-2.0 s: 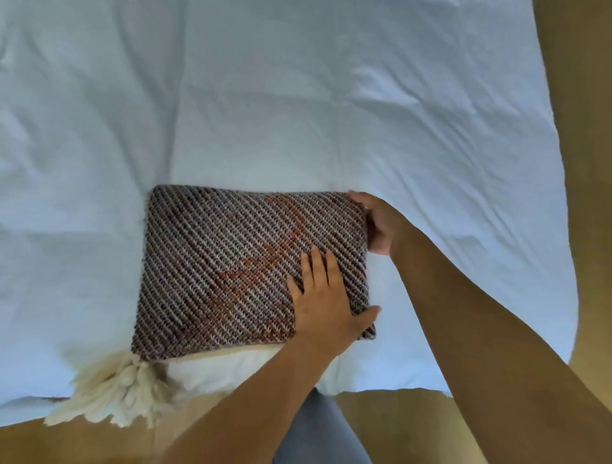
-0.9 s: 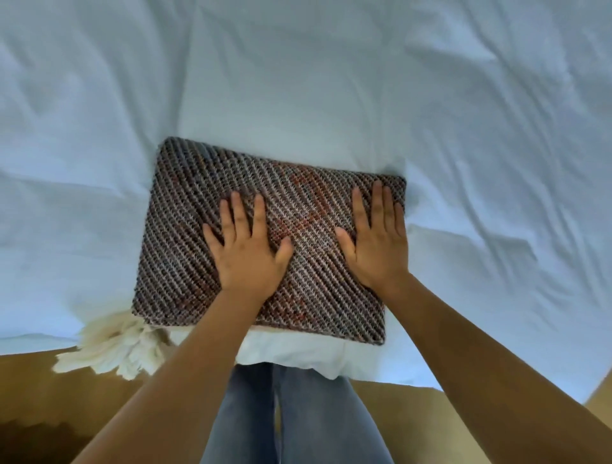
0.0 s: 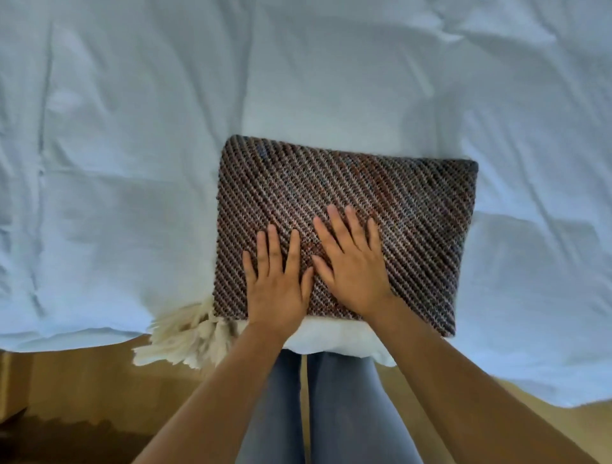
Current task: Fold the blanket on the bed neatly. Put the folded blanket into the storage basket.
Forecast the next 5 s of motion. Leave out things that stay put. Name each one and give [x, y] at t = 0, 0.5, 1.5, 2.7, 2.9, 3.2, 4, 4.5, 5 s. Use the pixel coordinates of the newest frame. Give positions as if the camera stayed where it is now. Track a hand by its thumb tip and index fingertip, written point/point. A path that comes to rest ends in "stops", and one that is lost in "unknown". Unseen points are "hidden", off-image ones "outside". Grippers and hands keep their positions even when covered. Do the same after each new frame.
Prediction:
knitted patterned blanket with tassels: [342, 234] [338, 240] outside outside outside outside outside outside outside
left hand: [310, 267]/[292, 231] [285, 235]/[264, 212] outside outside outside outside outside outside outside
right hand: [315, 250]/[321, 214] [401, 237]/[464, 227] outside outside outside outside outside outside outside

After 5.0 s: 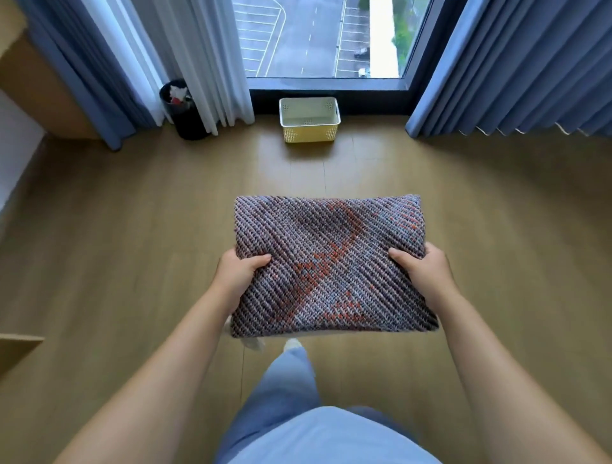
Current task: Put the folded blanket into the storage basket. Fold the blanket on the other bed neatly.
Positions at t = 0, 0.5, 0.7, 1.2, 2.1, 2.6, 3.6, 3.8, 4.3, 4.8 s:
knitted patterned blanket with tassels: [332, 265] [349, 96] [348, 55] [324, 35] [311, 115] [309, 115] [315, 109] [315, 109] [315, 109] hidden
left hand: [270, 257]/[263, 247] [309, 90]/[302, 86] [309, 58]/[305, 53] [298, 42]/[293, 39] [292, 118]/[288, 115] [304, 129]/[297, 115] [324, 91]/[324, 82] [350, 63]/[355, 58] [452, 76]/[469, 78] [610, 222]/outside
right hand: [388, 250]/[396, 244] [389, 92]/[394, 91] [382, 48]/[386, 49] [348, 32]/[352, 31] [327, 115]/[331, 113] [316, 127]/[319, 109] [331, 85]/[339, 85] [355, 59]/[365, 62] [459, 90]/[474, 105] [608, 244]/outside

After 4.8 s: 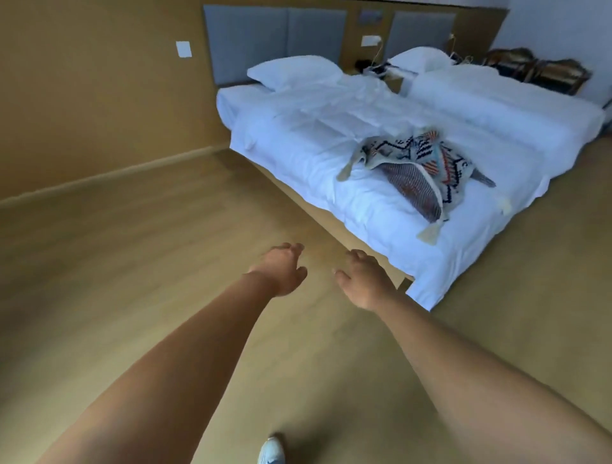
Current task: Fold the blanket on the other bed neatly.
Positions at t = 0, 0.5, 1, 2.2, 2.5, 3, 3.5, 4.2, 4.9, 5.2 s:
knitted patterned blanket with tassels: [421, 172] [421, 172] [421, 172] [387, 151] [383, 154] [391, 155] [403, 168] [412, 161] [421, 160] [423, 162]
left hand: [304, 266]/[299, 241] [377, 177]/[374, 167] [367, 149]/[364, 145] [329, 144]/[324, 144] [328, 149]/[328, 145] [382, 174]/[385, 177] [406, 203]/[406, 200] [436, 180]/[431, 179] [442, 209]/[441, 205] [442, 224]/[437, 223]
right hand: [336, 267]/[346, 251] [397, 181]/[405, 173] [392, 150]/[396, 146] [335, 151]/[336, 156] [332, 156]/[333, 158] [407, 189]/[413, 193] [431, 202]/[431, 202] [458, 177]/[455, 177] [444, 202]/[445, 209] [444, 218]/[445, 225]

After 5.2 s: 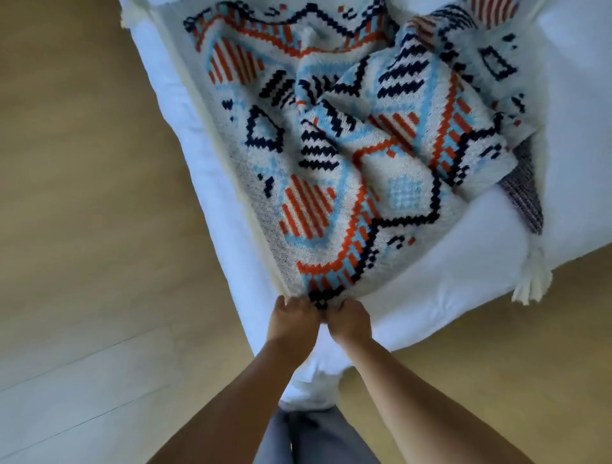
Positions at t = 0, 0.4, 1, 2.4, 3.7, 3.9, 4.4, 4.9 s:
knitted patterned blanket with tassels: [354, 129] [348, 151] [401, 142] [541, 86] outside outside [568, 80] [513, 95]
left hand: [306, 323]/[308, 307] [302, 351]/[301, 309] [457, 286]/[455, 250] outside outside outside [584, 4]/[569, 9] [529, 24]/[518, 30]
right hand: [334, 298]/[332, 309] [322, 310]/[328, 319] [495, 280]/[501, 291] [602, 115]/[602, 115] outside outside outside outside/[501, 1]

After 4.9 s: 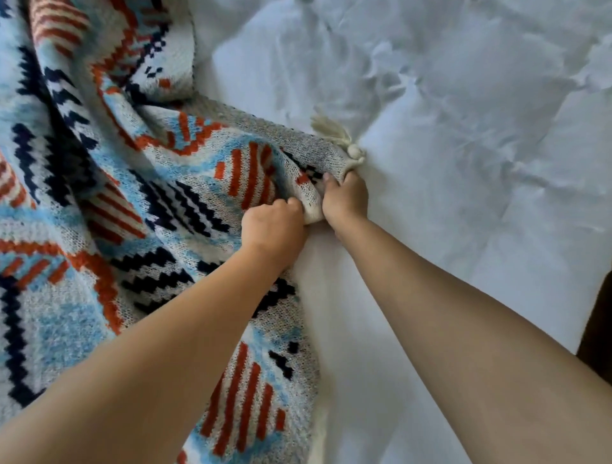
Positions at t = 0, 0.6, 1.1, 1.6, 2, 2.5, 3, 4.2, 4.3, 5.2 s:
knitted patterned blanket with tassels: [134, 220] [319, 218] [289, 229] [222, 226] [185, 250] [155, 232] [108, 246] outside outside [24, 59]
left hand: [300, 214]/[290, 208] [491, 282]/[492, 271] [461, 327]/[465, 289] [316, 418]/[307, 389] outside outside outside outside outside outside
right hand: [329, 170]/[332, 174] [580, 217]/[574, 223] [495, 234]/[480, 256] [365, 351]/[367, 366] [391, 402]/[387, 421] outside outside outside outside outside

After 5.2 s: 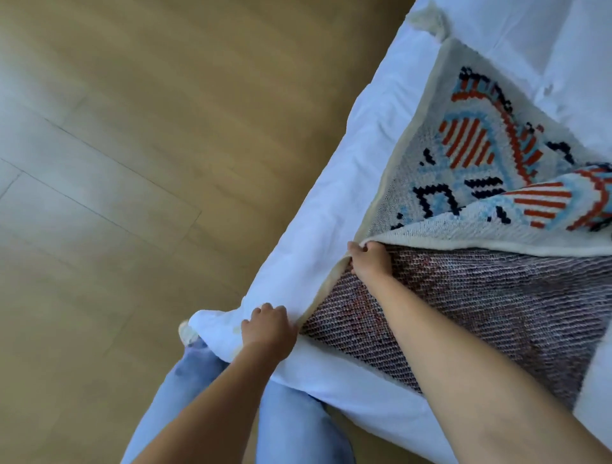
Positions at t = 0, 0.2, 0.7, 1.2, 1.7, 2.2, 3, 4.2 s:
knitted patterned blanket with tassels: [478, 249] [483, 258] [466, 267] [466, 267] [460, 273] [460, 261] [429, 269] [472, 229]
left hand: [289, 318]/[280, 320] [284, 278]/[280, 273] [394, 173]/[394, 172] [539, 123]/[538, 125] [603, 160]/[593, 159] outside outside [449, 43]/[448, 47]
right hand: [349, 240]/[351, 255] [348, 237]/[350, 253] [434, 220]/[425, 231] [556, 171]/[550, 172] outside [609, 161]/[603, 165] [568, 214]/[551, 248] [445, 72]/[441, 77]

